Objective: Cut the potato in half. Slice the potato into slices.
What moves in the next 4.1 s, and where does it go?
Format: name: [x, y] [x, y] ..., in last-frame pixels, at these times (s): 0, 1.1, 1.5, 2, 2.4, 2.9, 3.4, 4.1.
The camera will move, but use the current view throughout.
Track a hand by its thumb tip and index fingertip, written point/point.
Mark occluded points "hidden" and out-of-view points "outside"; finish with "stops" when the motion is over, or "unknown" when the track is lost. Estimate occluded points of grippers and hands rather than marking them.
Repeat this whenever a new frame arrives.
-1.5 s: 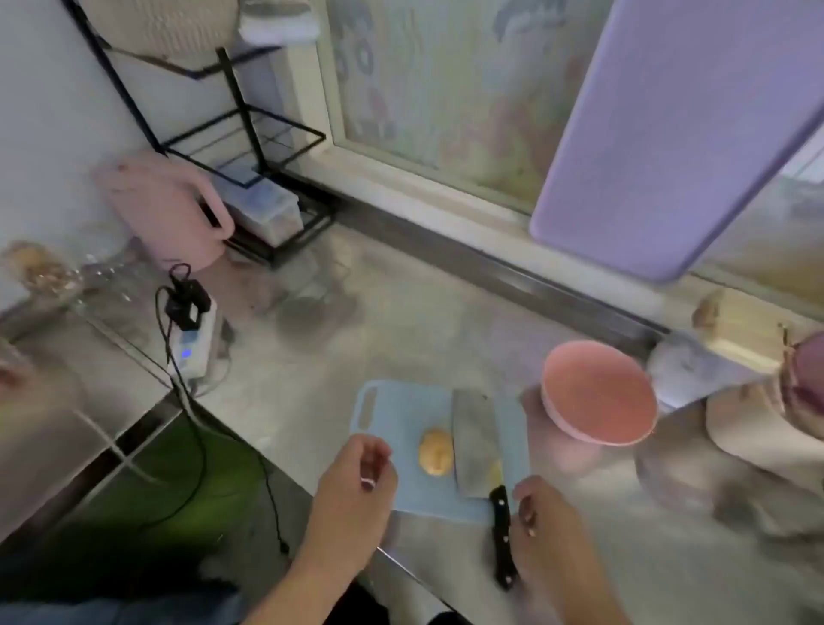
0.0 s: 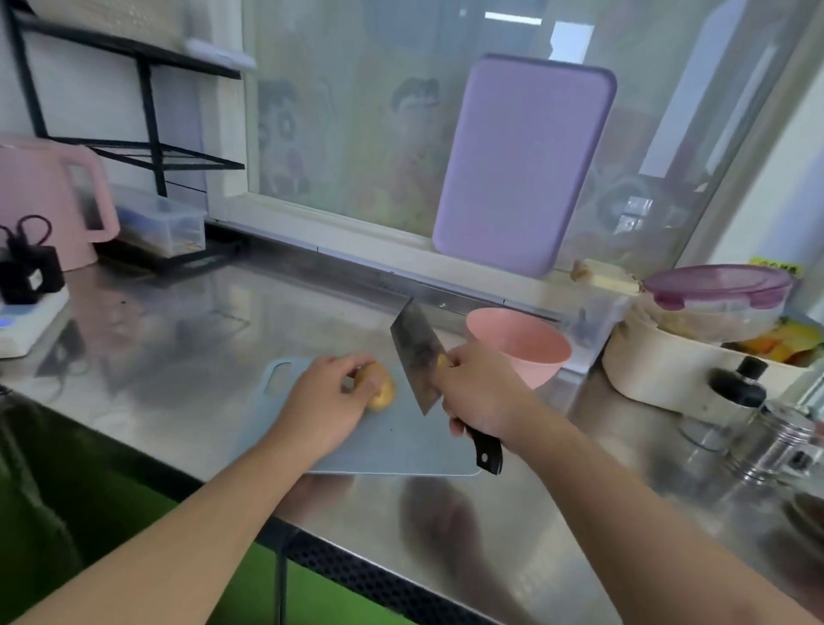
cleaver with black handle: [426, 363] [397, 357] [396, 358] [368, 351] [395, 367] [446, 363] [445, 373] [444, 370]
yellow potato: [375, 387] [375, 386] [376, 385] [364, 381] [368, 381] [363, 378] [345, 387] [326, 387]
yellow potato half: hidden hidden hidden hidden hidden [400, 387] [400, 387] [405, 368]
left hand: [375, 374]/[377, 361] [370, 372]/[364, 376] [372, 370]/[364, 372] [370, 370]/[364, 371] [375, 378]/[368, 372] [377, 386]/[364, 367] [341, 358]/[316, 373] [410, 367]/[401, 357]
right hand: [449, 381]/[444, 399] [419, 369]/[422, 384] [411, 425]/[427, 420] [375, 388]/[380, 400] [418, 376]/[419, 396] [466, 374]/[478, 403] [460, 388]/[472, 415] [460, 380]/[472, 410]

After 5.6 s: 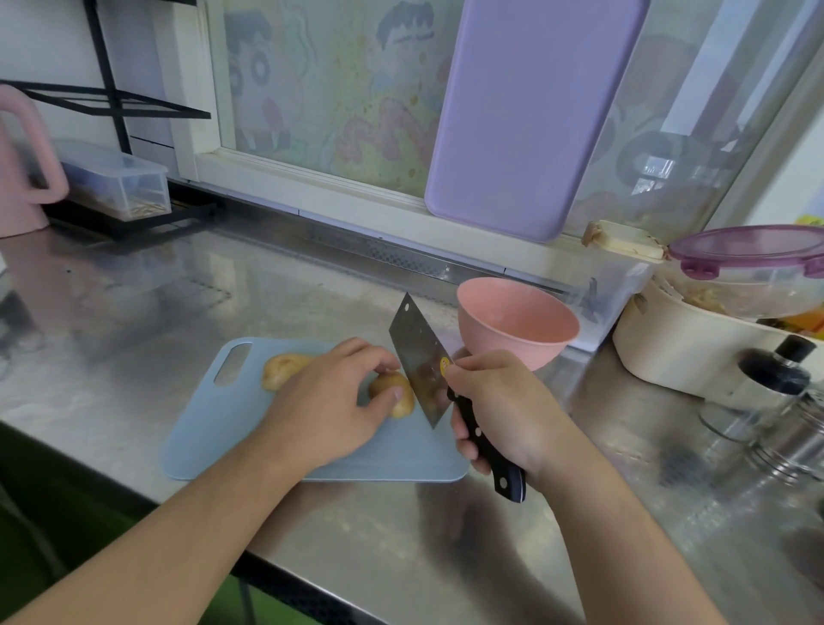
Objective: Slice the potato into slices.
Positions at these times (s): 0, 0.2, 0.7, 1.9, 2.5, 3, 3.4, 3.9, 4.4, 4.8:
cleaver with black handle: [426, 363] [426, 365] [430, 361] [412, 367] [421, 350] [416, 355] [412, 366] [397, 360] [406, 357] [401, 354]
left hand: [399, 385]/[395, 372] [396, 385]/[394, 379] [385, 376]/[390, 368] [386, 377]/[390, 373] [386, 379]/[387, 376] [383, 380]/[382, 377] stops
right hand: [452, 373]/[453, 411] [452, 371]/[453, 407] [453, 372]/[451, 403] [435, 372]/[429, 401] [443, 357]/[445, 395] [444, 359]/[445, 397] [441, 370]/[445, 404] [419, 374]/[420, 407] [424, 372]/[424, 405] [420, 367]/[422, 398]

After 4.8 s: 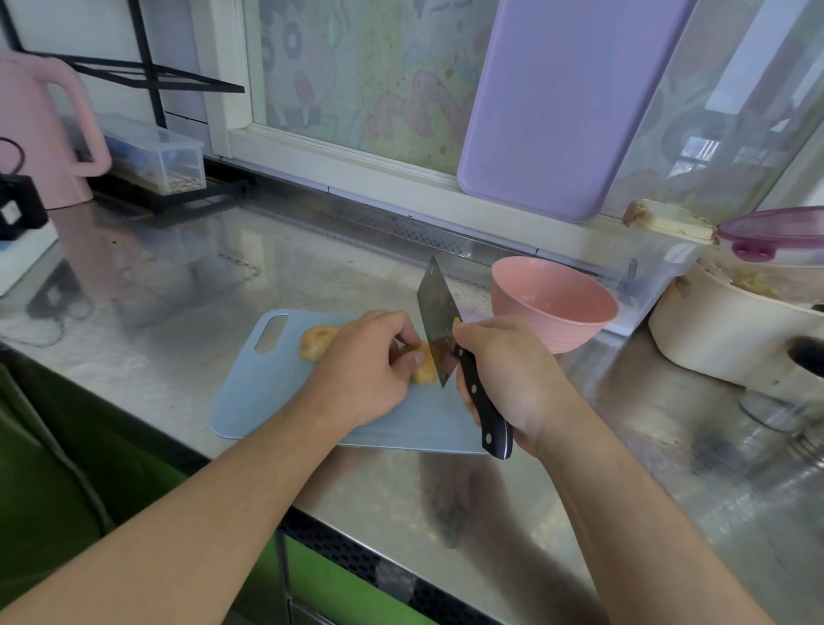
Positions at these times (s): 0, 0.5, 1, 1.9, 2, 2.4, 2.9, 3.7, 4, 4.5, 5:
cleaver with black handle: [442, 326] [433, 340] [437, 337] [441, 334] [439, 334] [426, 332] [428, 337] [436, 329] [435, 340] [429, 332] [432, 327]
right hand: [459, 339]/[463, 370] [452, 354]/[452, 383] [458, 344]/[456, 367] [466, 342]/[469, 369] [460, 342]/[457, 363] [446, 343]/[444, 375] [445, 347]/[444, 376] [458, 340]/[450, 363] [456, 352]/[451, 382] [452, 342]/[451, 379] [454, 334]/[451, 364]

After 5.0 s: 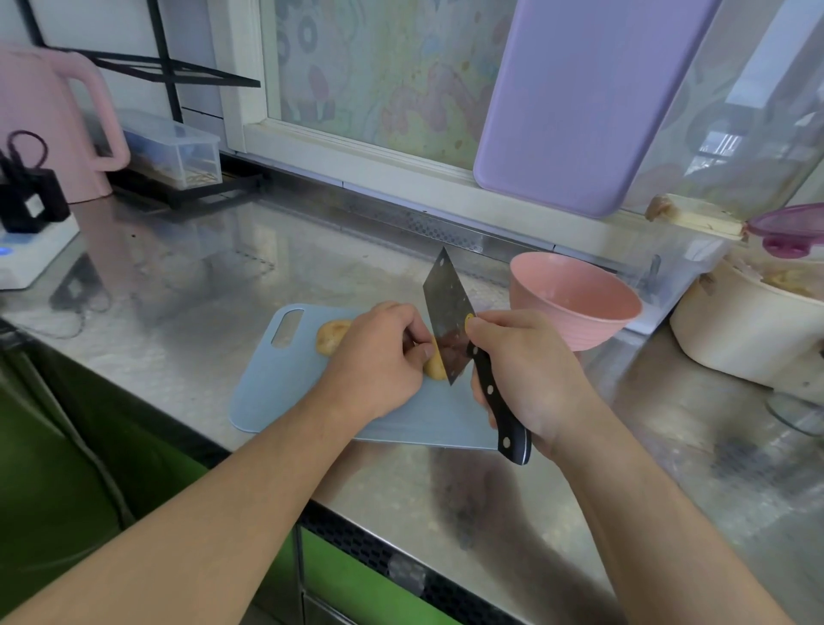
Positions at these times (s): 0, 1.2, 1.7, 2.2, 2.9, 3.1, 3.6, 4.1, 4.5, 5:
cleaver with black handle: [453, 322] [449, 319] [448, 347] [448, 327] [446, 326] [446, 332] [433, 337] [449, 319] [444, 325] [439, 324]
right hand: [475, 329]/[472, 359] [473, 324]/[468, 359] [474, 360]/[476, 387] [474, 336]/[472, 376] [474, 334]/[474, 374] [476, 343]/[484, 378] [461, 346]/[457, 373] [474, 324]/[465, 369] [472, 334]/[473, 371] [466, 331]/[469, 370]

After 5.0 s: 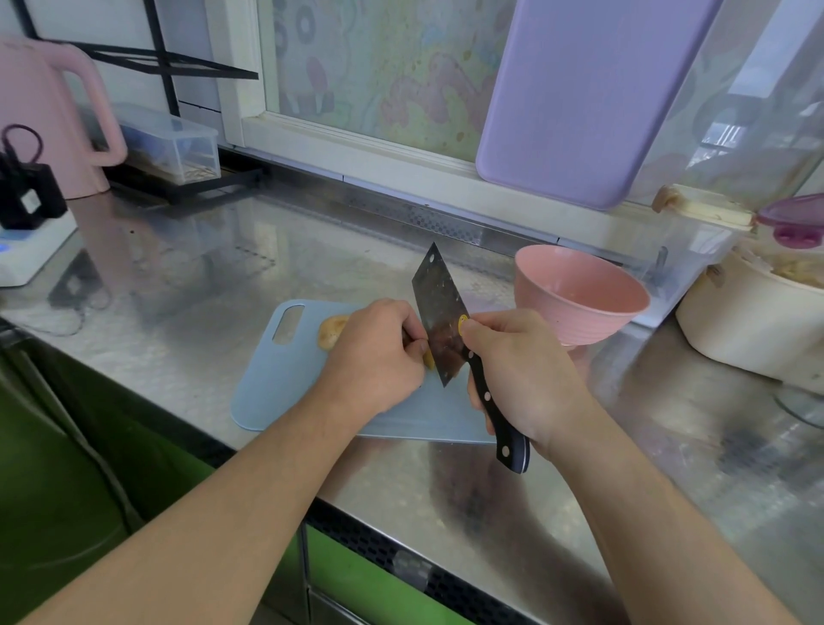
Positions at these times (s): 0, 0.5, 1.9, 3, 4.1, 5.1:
cleaver with black handle: [444, 318] [445, 319] [440, 319] [453, 330] [492, 303] [495, 309]
yellow potato half: [429, 357] [430, 356] [428, 357] [432, 357] [449, 352] [453, 352]
left hand: [417, 340]/[423, 343] [414, 341]/[423, 347] [412, 344]/[422, 347] [416, 346]/[426, 343] [437, 328]/[445, 325] [438, 344]/[452, 329]
right hand: [472, 325]/[475, 364] [474, 326]/[478, 366] [472, 331]/[474, 363] [476, 333]/[468, 356] [506, 321]/[510, 348] [510, 322]/[521, 349]

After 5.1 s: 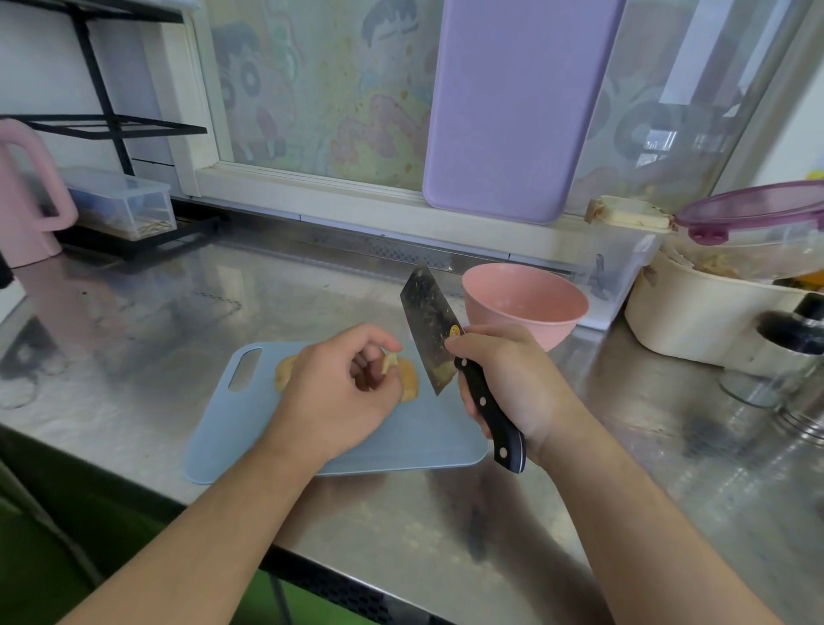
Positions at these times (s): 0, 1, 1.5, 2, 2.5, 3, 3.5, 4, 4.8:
cleaver with black handle: [435, 334] [436, 336] [428, 352] [427, 353] [420, 356] [433, 353] stops
left hand: [390, 373]/[400, 357] [415, 393]/[396, 334] [369, 375]/[384, 359] [375, 365]/[371, 372] [403, 390]/[388, 351] [408, 388]/[405, 341] [370, 393]/[382, 372] [356, 361]/[349, 383] [361, 384]/[388, 365]
right hand: [452, 344]/[462, 369] [452, 349]/[457, 379] [444, 372]/[451, 390] [443, 371]/[452, 390] [430, 380]/[441, 398] [443, 379]/[453, 389] [443, 381]/[453, 395] stops

